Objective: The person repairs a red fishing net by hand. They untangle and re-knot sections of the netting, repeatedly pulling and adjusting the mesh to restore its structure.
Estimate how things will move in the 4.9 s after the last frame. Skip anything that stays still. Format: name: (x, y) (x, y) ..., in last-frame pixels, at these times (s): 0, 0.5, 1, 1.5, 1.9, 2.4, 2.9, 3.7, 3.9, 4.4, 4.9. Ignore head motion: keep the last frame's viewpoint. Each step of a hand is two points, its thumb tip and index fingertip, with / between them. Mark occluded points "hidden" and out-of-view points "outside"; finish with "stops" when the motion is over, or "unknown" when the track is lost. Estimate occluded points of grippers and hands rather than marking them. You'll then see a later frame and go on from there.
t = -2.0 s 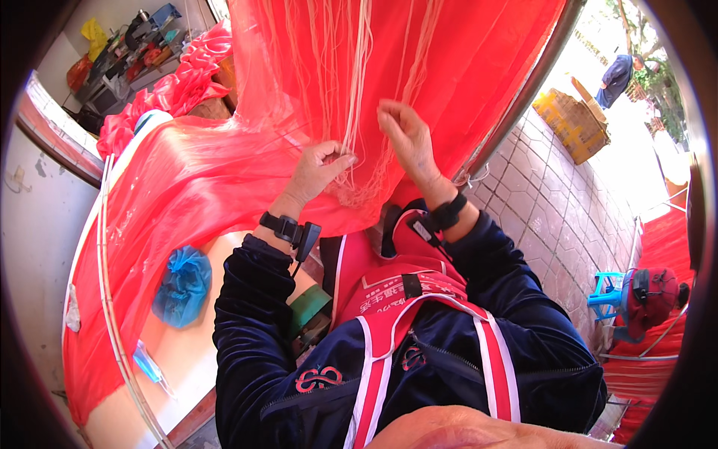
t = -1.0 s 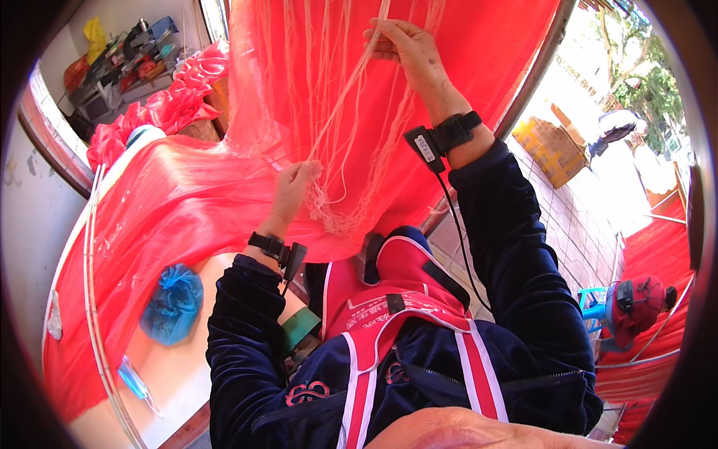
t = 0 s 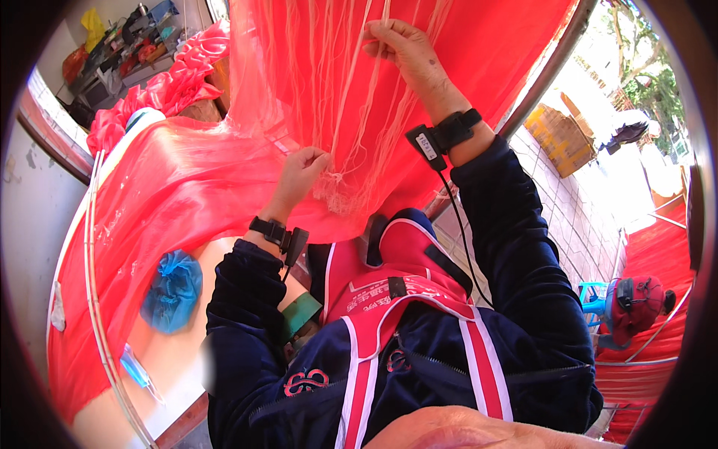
bunch of pale net threads: (357, 107) (357, 110) (367, 98) (368, 107) (353, 104) (339, 97) (350, 99) (348, 98) (349, 98) (347, 102) (347, 109)
left hand: (326, 157)/(328, 162) (334, 161)/(335, 162) (335, 117)/(333, 115) (345, 88)/(347, 87) (321, 107)/(327, 105) (322, 128)/(326, 127) (328, 131)/(331, 127) (339, 134)/(340, 132) (338, 134)/(340, 132) (335, 128)/(342, 125) (338, 132)/(343, 132)
right hand: (377, 25)/(366, 28) (379, 47)/(364, 45) (414, 48)/(389, 42) (409, 57)/(392, 50) (375, 59)/(364, 54) (335, 98)/(330, 94) (347, 105)/(342, 104) (351, 108)/(346, 107) (351, 110)/(347, 109) stops

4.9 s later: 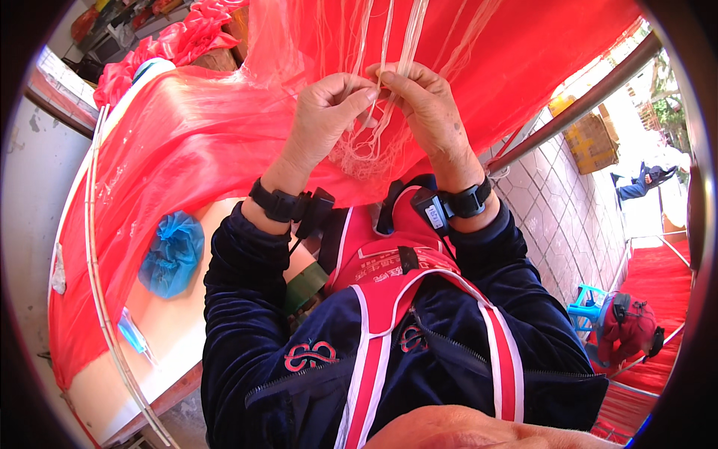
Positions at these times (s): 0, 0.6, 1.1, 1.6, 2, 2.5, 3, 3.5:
bunch of pale net threads: (384, 67) (380, 72) (381, 76) (377, 81) (378, 71) (382, 52) (392, 72) (391, 67)
left hand: (371, 93)/(375, 92) (369, 90)/(371, 90) (369, 89)/(371, 87) (338, 73)/(339, 66) (258, 58)/(261, 55) (290, 64)/(306, 60) (382, 95)/(392, 82) (382, 93)/(384, 94)
right hand: (390, 74)/(379, 68) (383, 84)/(377, 81) (389, 81)/(380, 79) (405, 77)/(396, 77) (443, 79)/(433, 80) (432, 81)/(426, 77) (399, 78)/(391, 74) (397, 81)/(391, 72)

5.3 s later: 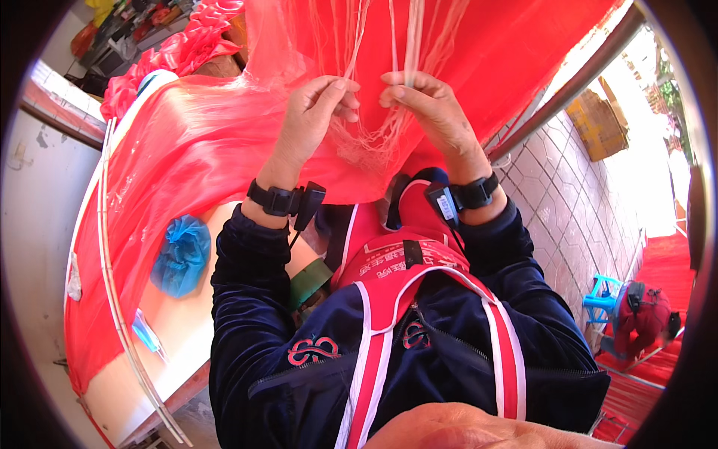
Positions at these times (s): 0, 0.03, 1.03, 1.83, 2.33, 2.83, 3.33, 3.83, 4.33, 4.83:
bunch of pale net threads: (381, 73) (382, 75) (386, 82) (385, 82) (393, 79) (392, 88) (387, 82) (387, 84) (385, 84) (413, 72)
left hand: (340, 83)/(352, 87) (347, 87)/(360, 91) (373, 101)/(378, 97) (317, 75)/(325, 73) (276, 71)/(277, 70) (375, 105)/(372, 86) (374, 99)/(375, 94) (373, 97)/(376, 93) (347, 85)/(348, 80) (227, 66)/(228, 69)
right hand: (400, 86)/(388, 77) (395, 87)/(384, 79) (381, 90)/(375, 92) (393, 86)/(387, 90) (412, 85)/(405, 92) (397, 87)/(393, 93) (390, 88)/(381, 90) (390, 89)/(384, 95) (396, 88)/(390, 93) (477, 94)/(471, 110)

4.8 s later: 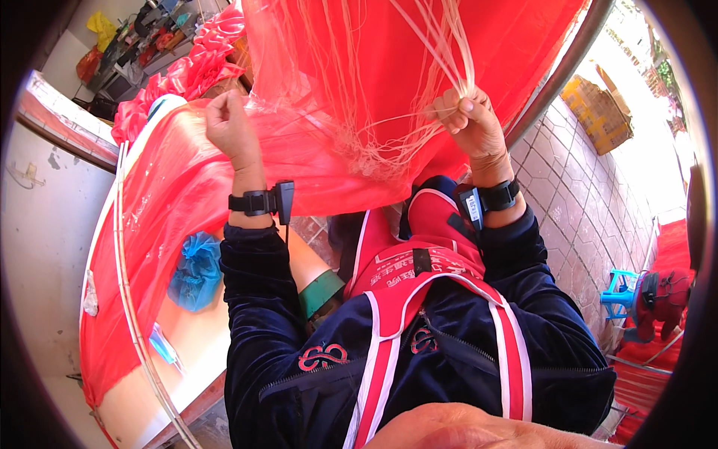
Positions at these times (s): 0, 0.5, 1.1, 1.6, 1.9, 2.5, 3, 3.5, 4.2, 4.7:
bunch of pale net threads: (404, 84) (390, 90) (385, 89) (381, 82) (386, 86) (380, 105) (382, 96) (384, 93) (374, 82) (381, 84)
left hand: (232, 91)/(233, 93) (326, 106)/(324, 102) (371, 100)/(376, 98) (338, 87)/(346, 84) (307, 77)/(313, 72) (371, 104)/(374, 101) (382, 107)/(382, 103) (384, 111)/(383, 107) (277, 86)/(274, 87) (321, 83)/(325, 81)
right hand: (465, 98)/(462, 115) (402, 102)/(394, 104) (402, 99)/(374, 101) (406, 96)/(387, 97) (409, 95)/(396, 94) (400, 99)/(386, 94) (395, 107)/(389, 100) (395, 103)/(393, 104) (472, 83)/(467, 81) (422, 96)/(417, 91)

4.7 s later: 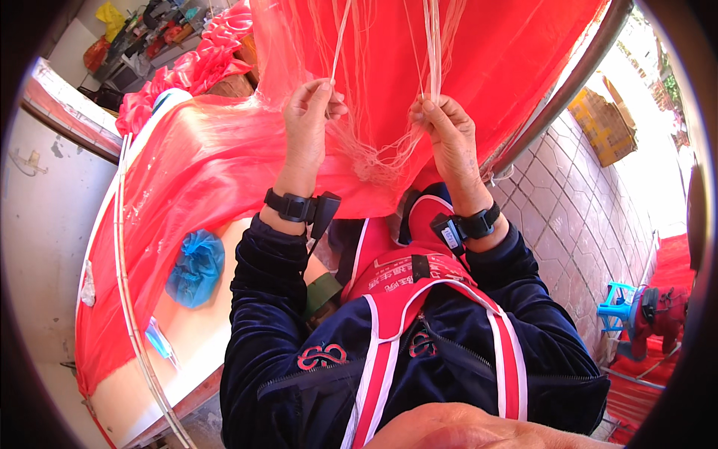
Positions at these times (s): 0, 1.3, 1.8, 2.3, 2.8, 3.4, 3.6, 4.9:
bunch of pale net threads: (387, 90) (398, 100) (401, 101) (409, 94) (404, 91) (403, 79) (395, 81) (398, 88)
left hand: (327, 86)/(331, 84) (386, 115)/(388, 105) (351, 101)/(351, 94) (272, 91)/(273, 85) (345, 96)/(341, 87) (398, 89)/(401, 87) (388, 91)/(392, 87) (375, 86)/(381, 85)
right hand: (428, 103)/(423, 98) (399, 108)/(397, 93) (419, 105)/(415, 88) (468, 103)/(461, 87) (425, 99)/(411, 88) (412, 103)/(392, 100) (412, 104)/(395, 103) (416, 97)/(410, 98)

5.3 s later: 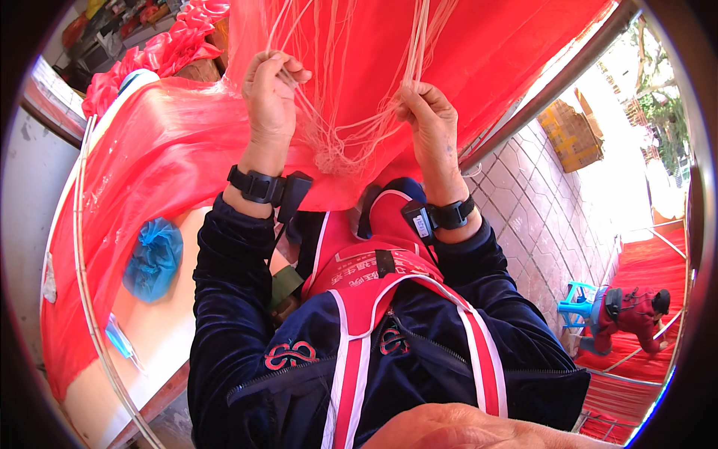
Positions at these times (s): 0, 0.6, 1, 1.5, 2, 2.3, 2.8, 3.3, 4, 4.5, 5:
bunch of pale net threads: (359, 81) (374, 81) (370, 78) (370, 80) (368, 83) (369, 87) (369, 83) (368, 76) (373, 81) (360, 86) (340, 97)
left hand: (273, 57)/(281, 55) (367, 87)/(370, 83) (368, 85)/(368, 86) (366, 87)/(367, 88) (367, 86)/(369, 90) (363, 84)/(365, 87) (357, 83)/(357, 85) (346, 78)/(348, 78) (363, 85)/(367, 84) (309, 68)/(307, 68) (207, 53)/(211, 54)
right hand: (409, 89)/(404, 86) (390, 90)/(383, 87) (383, 90)/(376, 87) (379, 94)/(375, 86) (376, 96)/(370, 88) (385, 93)/(379, 86) (391, 94)/(386, 92) (389, 94)/(384, 88) (383, 94)/(378, 96) (416, 107)/(411, 104) (453, 89)/(446, 86)

